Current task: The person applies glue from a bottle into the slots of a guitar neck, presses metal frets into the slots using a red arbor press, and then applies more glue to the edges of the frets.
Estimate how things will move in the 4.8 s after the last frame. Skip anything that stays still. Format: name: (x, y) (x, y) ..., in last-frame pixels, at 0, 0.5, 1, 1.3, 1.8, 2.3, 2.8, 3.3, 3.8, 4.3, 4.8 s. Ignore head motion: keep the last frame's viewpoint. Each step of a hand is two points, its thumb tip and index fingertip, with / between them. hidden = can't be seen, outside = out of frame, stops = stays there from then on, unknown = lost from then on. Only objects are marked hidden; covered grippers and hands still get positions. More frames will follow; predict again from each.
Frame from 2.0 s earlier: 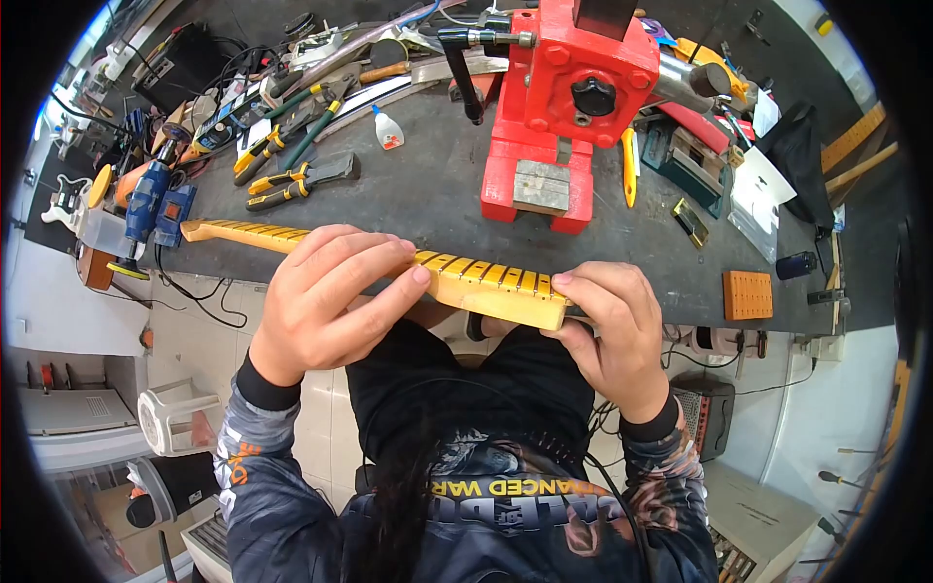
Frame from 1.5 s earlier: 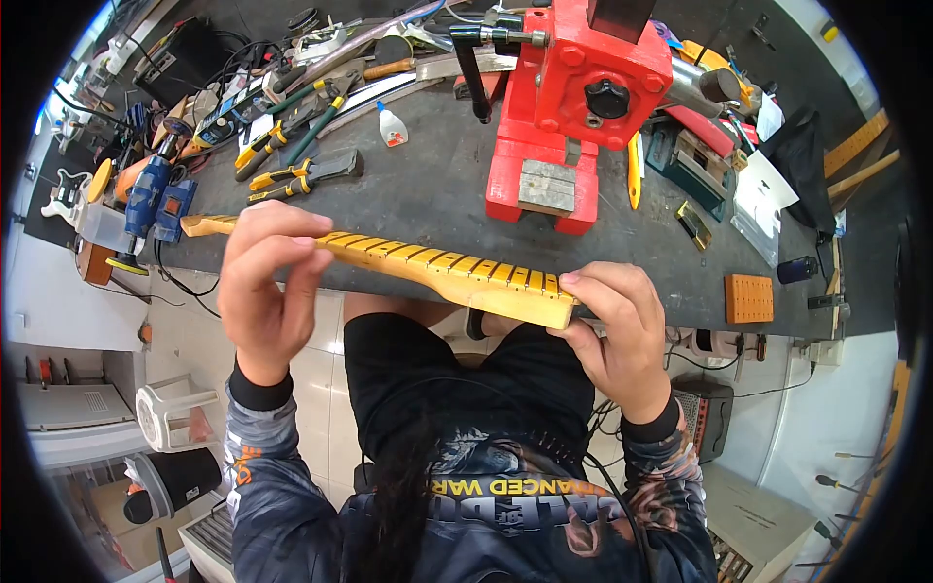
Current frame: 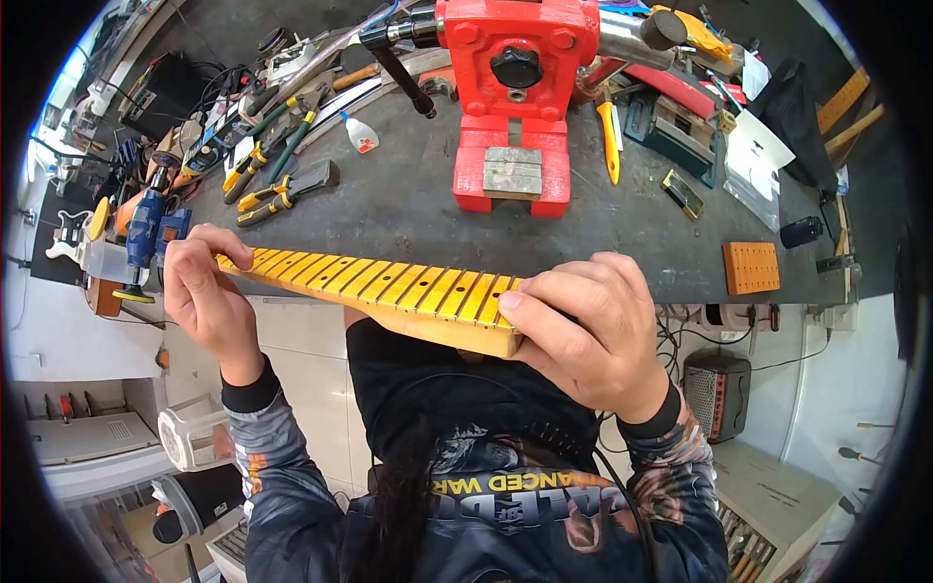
yellow maple guitar neck: (386, 289) (386, 288) (384, 287) (388, 291) (384, 300) (367, 320) (354, 329) (352, 306) (355, 309) (392, 285) (411, 261)
white glue bottle with blue needle tip: (360, 134) (360, 134) (360, 134) (360, 134) (359, 133) (357, 128) (274, 100) (206, 174) (172, 216) (252, 229) (347, 244)
left hand: (178, 256)/(215, 266) (168, 261)/(206, 270) (289, 165)/(272, 125) (351, 154)/(336, 107) (367, 140)/(352, 120) (365, 136)/(354, 121) (281, 101)/(281, 92) (193, 169)/(210, 139) (150, 213)/(171, 177) (242, 245)/(259, 191) (354, 263)/(349, 228)
right hand: (508, 337)/(506, 301) (506, 336)/(506, 297) (516, 337)/(511, 297) (520, 341)/(509, 307) (516, 337)/(494, 333) (493, 355)/(472, 372) (485, 367)/(464, 380) (497, 368)/(484, 334) (486, 375)/(476, 342) (511, 341)/(521, 289) (517, 302)/(534, 259)

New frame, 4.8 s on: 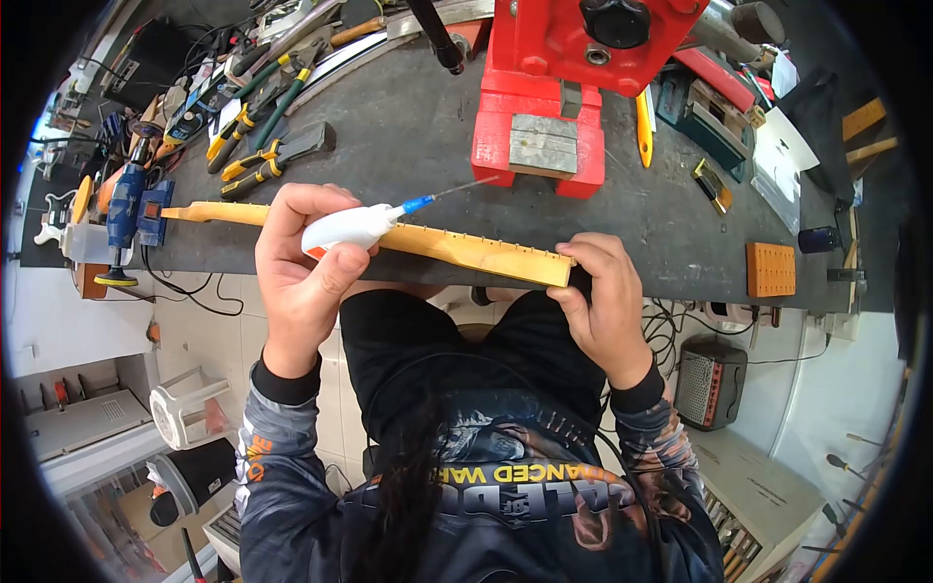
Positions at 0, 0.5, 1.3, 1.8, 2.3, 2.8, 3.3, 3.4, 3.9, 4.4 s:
yellow maple guitar neck: (420, 242) (432, 245) (440, 245) (441, 246) (442, 246) (442, 246) (443, 246) (443, 246) (444, 245) hidden
white glue bottle with blue needle tip: (347, 229) (368, 217) (379, 220) stops
left hand: (357, 255)/(348, 206) (374, 243)/(368, 198) (387, 231)/(366, 219) (389, 232)/(371, 219) (395, 230)/(371, 222) (391, 229)/(368, 221) stops

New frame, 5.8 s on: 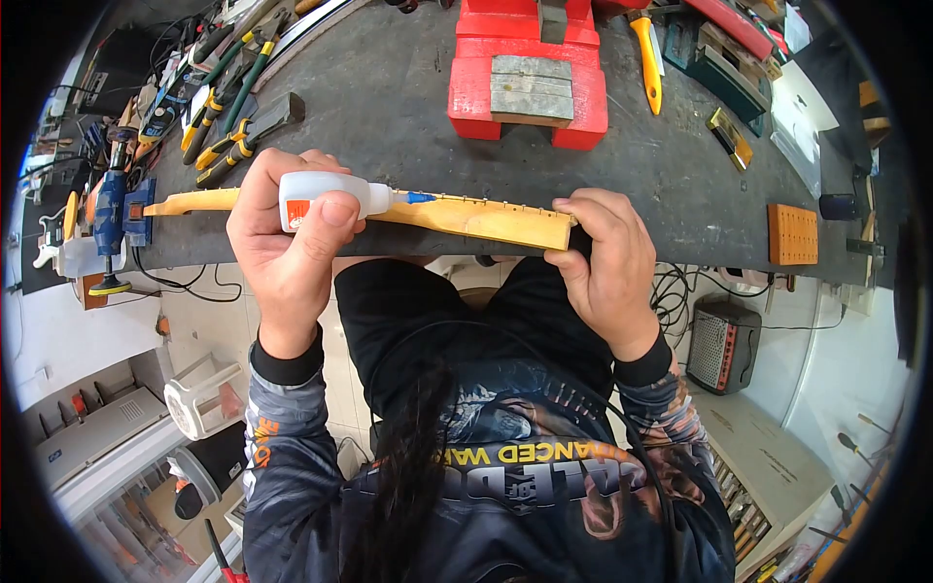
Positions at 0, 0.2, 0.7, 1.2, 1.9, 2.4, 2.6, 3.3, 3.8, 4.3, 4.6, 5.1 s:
yellow maple guitar neck: (421, 213) (422, 213) (422, 213) (422, 212) (417, 208) (398, 215) (396, 216) (400, 225) (406, 216) (397, 219) (401, 207) (395, 210)
white glue bottle with blue needle tip: (329, 192) (330, 193) (330, 192) (329, 191) (279, 159) (339, 65) (367, 78) stops
left hand: (339, 200)/(323, 195) (338, 201)/(325, 194) (339, 201)/(326, 196) (339, 198)/(324, 195) (259, 167)/(278, 142) (356, 76)/(360, 52) (378, 96)/(384, 72) (314, 255)/(327, 195) (318, 222)/(312, 184) (343, 256)/(290, 198) (324, 230)/(306, 190) (356, 105)/(351, 53)

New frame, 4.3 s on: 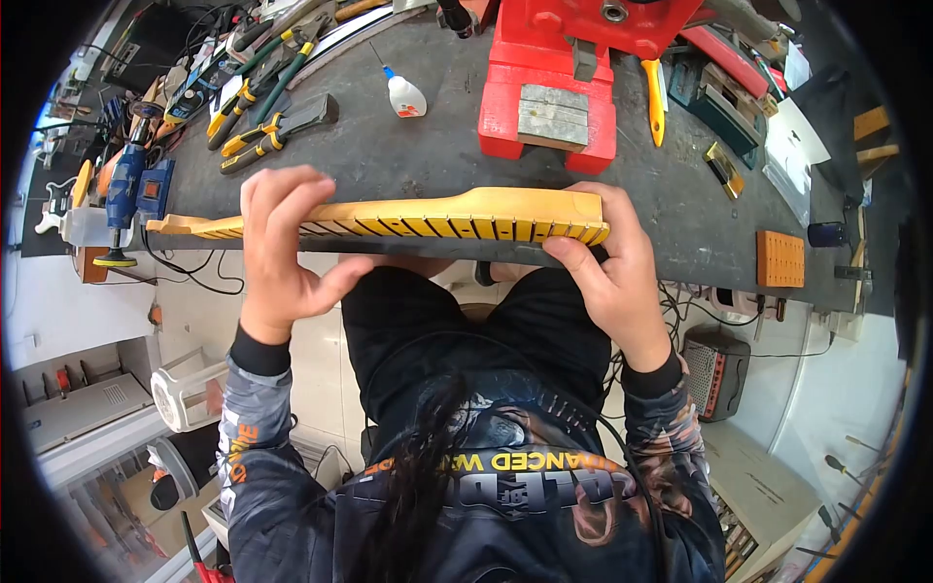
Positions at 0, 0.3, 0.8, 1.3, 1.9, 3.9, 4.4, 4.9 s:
white glue bottle with blue needle tip: (405, 96) (405, 96) (405, 96) (359, 88) (352, 199) (375, 203) stops
left hand: (372, 248)/(336, 185) (356, 222)/(345, 182) (395, 113)/(395, 65) (382, 105)/(379, 81) (337, 228)/(349, 179) (375, 221)/(357, 197) stops
right hand: (549, 239)/(566, 197) (548, 243)/(568, 200) (542, 249)/(561, 204) (540, 251)/(557, 205) stops

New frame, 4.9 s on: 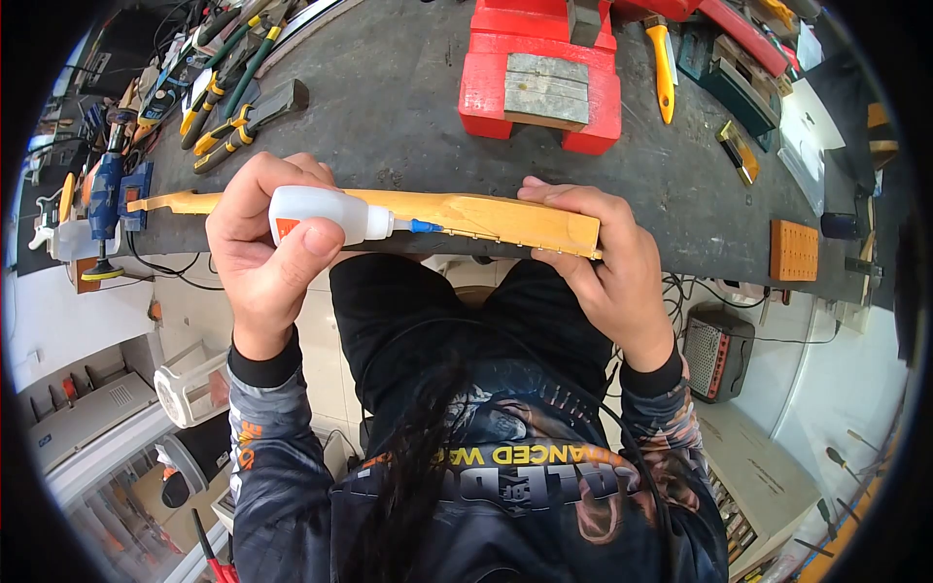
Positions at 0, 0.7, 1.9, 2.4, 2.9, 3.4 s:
yellow maple guitar neck: (426, 208) hidden hidden (411, 207) (389, 204) (395, 195)
white glue bottle with blue needle tip: (327, 213) (326, 214) (327, 213) (244, 62) (381, 41) (365, 33)
left hand: (330, 233)/(316, 203) (331, 234)/(315, 203) (329, 233)/(317, 203) (240, 80)/(266, 38) (389, 64)/(386, 39) (333, 225)/(360, 133)

